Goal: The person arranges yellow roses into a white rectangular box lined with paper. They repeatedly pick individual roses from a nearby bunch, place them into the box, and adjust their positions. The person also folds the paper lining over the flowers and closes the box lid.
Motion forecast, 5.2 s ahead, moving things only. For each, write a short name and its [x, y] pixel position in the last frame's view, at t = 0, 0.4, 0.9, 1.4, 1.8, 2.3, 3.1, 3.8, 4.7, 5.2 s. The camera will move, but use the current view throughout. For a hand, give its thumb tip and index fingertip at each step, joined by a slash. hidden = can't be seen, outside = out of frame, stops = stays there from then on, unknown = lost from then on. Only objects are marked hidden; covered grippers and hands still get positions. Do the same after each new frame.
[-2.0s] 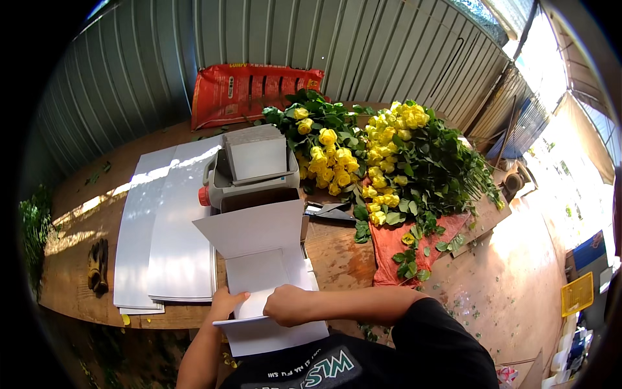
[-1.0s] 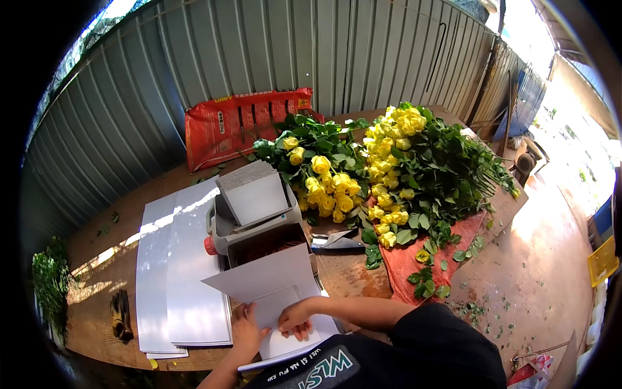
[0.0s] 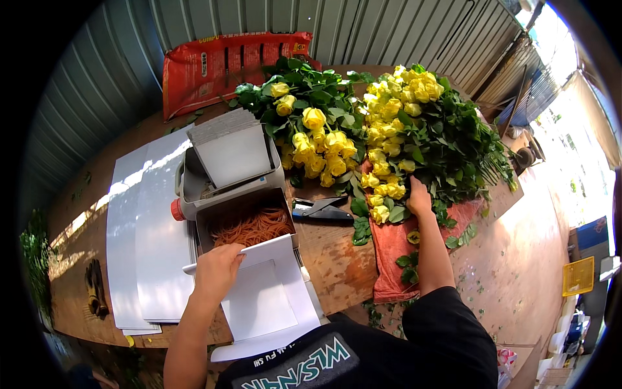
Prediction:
large folded white wrapping sheet: [260, 290] [257, 291] [260, 287] [260, 285] [259, 286] [259, 290] [258, 281] [247, 267] stops
pair of yellow roses: hidden [430, 201] [432, 197] [404, 180] [491, 177] [411, 214] [501, 228] [351, 308] [286, 288] [262, 306]
left hand: [243, 257]/[239, 252] [245, 257]/[243, 252] [243, 257]/[242, 251] [246, 256]/[246, 249] [246, 256]/[245, 251] [245, 258]/[243, 252] [243, 256]/[242, 234] [320, 332]/[322, 278] [264, 304]/[273, 281] [264, 322]/[247, 286]
right hand: [411, 195]/[411, 175] [424, 202]/[422, 194] [432, 200]/[429, 188] [410, 182]/[404, 173] [475, 166]/[476, 164] [419, 216]/[414, 207] [494, 221]/[500, 208] [345, 300]/[342, 283] [333, 286]/[305, 271] [282, 308]/[275, 290]

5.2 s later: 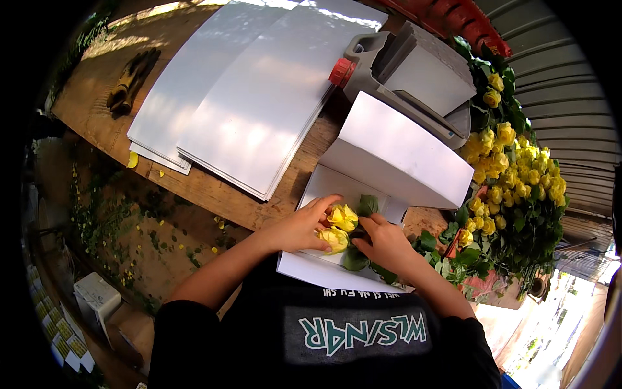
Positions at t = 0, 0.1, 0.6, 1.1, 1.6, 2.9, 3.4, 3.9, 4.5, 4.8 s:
pair of yellow roses: [337, 229] [336, 229] [323, 241] stops
bunch of three yellow roses: hidden hidden hidden [475, 236] [463, 240] [507, 250] [554, 312] [476, 207] [533, 282] [587, 269]
left hand: [329, 246]/[339, 198] [318, 238]/[326, 200] [302, 214]/[307, 198] [319, 258]/[332, 224] [319, 258]/[331, 231] [319, 258]/[329, 230] stops
right hand: [356, 244]/[362, 223] [350, 251]/[359, 222] [334, 263]/[344, 234] [325, 262]/[334, 233] [472, 247]/[472, 242] [505, 252]/[512, 246] [552, 294]/[557, 300] [473, 219]/[476, 213] [531, 282]/[532, 272] [578, 278]/[580, 275]

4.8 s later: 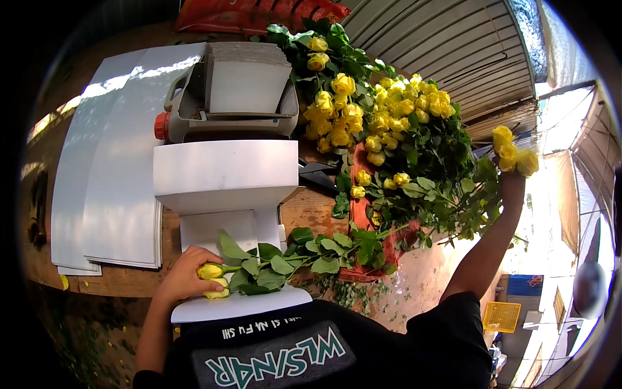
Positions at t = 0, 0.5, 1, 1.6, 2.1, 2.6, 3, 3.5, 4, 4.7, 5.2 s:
bunch of three yellow roses: [512, 153] hidden hidden [598, 108] outside [330, 63] stops
long-stemmed yellow rose: hidden hidden [373, 185] [270, 237] [208, 268] [244, 252] [320, 250] [182, 245] [201, 231] stops
pair of yellow roses: hidden hidden hidden hidden hidden hidden hidden hidden [389, 145] [450, 186] [437, 161]
left hand: [221, 294]/[218, 267] [220, 292]/[218, 265] [349, 210]/[356, 194] [310, 228]/[301, 231] [245, 242]/[240, 246] [215, 183]/[265, 202] [259, 178]/[312, 197] [230, 291]/[237, 267] [230, 294]/[233, 270] unknown
right hand: [506, 167]/[508, 163] [589, 139]/[593, 134] [587, 142]/[586, 133] [582, 98]/[587, 102] outside [314, 179]/[300, 167] [322, 235]/[312, 224] [226, 254]/[213, 234] [394, 152]/[394, 149] [443, 186]/[446, 180] [435, 160]/[437, 150]

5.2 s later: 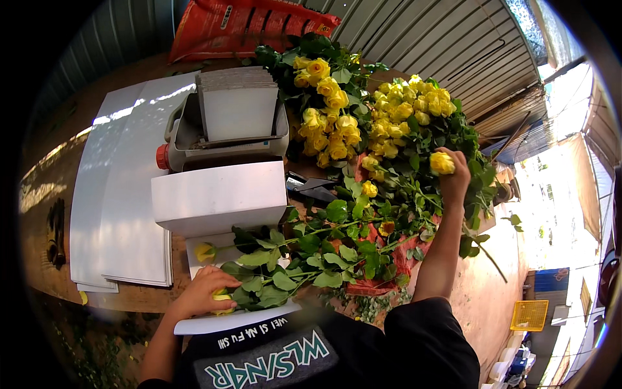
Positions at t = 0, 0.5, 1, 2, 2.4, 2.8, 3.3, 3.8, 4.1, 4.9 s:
pair of yellow roses: [442, 163] [379, 158] [427, 243] [370, 301] [389, 316] [273, 299] [229, 247] [245, 253] [221, 252] [384, 205]
left hand: [235, 308]/[238, 286] [237, 306]/[240, 285] [240, 307]/[241, 275] [239, 307]/[241, 274] [239, 306]/[241, 275] [194, 254]/[194, 247] [223, 285]/[223, 269] [227, 293]/[228, 278] [230, 296]/[229, 281] [232, 300]/[229, 279]
right hand: [441, 162]/[441, 151] [388, 170]/[388, 161] [436, 221]/[435, 210] [418, 237]/[420, 221] [411, 255]/[410, 247] [347, 258]/[341, 230] [266, 245]/[256, 235] [279, 250]/[269, 236] [247, 251]/[243, 242] [408, 203]/[400, 193]

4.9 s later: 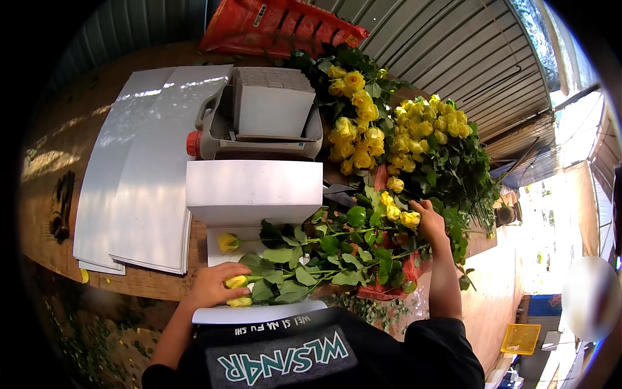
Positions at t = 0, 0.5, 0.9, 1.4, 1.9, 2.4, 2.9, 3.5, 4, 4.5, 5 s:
long-stemmed yellow rose: [396, 184] [428, 187] [443, 200] [452, 191] [411, 179] [460, 196] [480, 232] [240, 274] [234, 251] [246, 264] [235, 254]
long-stemmed yellow rose: hidden hidden hidden hidden [405, 165] [453, 177] [466, 193] [243, 259] [243, 238] [293, 239] [251, 242]
left hand: [249, 293]/[247, 273] [249, 294]/[247, 273] [248, 295]/[246, 273] [247, 294]/[245, 273] [247, 294]/[246, 273] [247, 294]/[245, 274] [247, 289]/[248, 270] [243, 276]/[233, 242] [248, 280]/[247, 265] stops
right hand: [420, 216]/[413, 206] [424, 199]/[427, 189] [438, 207]/[444, 199] [449, 200]/[457, 191] [417, 190]/[418, 175] [444, 186]/[449, 177] [464, 196]/[464, 180] [270, 265]/[260, 255] [269, 241]/[258, 228] [294, 247]/[286, 232] [270, 241]/[264, 232]

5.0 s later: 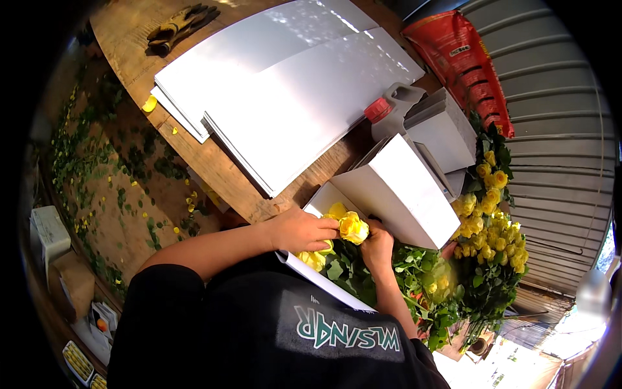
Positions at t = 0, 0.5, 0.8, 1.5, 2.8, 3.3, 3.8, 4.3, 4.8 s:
pair of yellow roses: [315, 256] [311, 254] [313, 251] [310, 251] [314, 252] [313, 250] [341, 265] [418, 288] [418, 288]
long-stemmed yellow rose: [354, 229] [351, 229] [508, 365] [423, 282] [479, 333] [476, 333] [434, 352] [440, 335] [439, 328]
long-stemmed yellow rose: [340, 218] [333, 222] [333, 226] [330, 225] [333, 226] [331, 225] [357, 241] [430, 272] [430, 272]
left hand: [325, 248]/[333, 236] [320, 246]/[326, 232] [316, 260]/[325, 226] [312, 259]/[324, 225] [312, 259]/[326, 225] [308, 256]/[324, 225] [339, 254]/[349, 241] [438, 339]/[454, 340] [439, 333]/[453, 333]
right hand: [358, 232]/[360, 221] [367, 239]/[370, 226] [512, 314]/[522, 312] [426, 292]/[433, 291] [477, 324]/[483, 327] [472, 330]/[478, 325] [435, 351]/[443, 344] [424, 333]/[433, 326] [424, 328]/[435, 320]

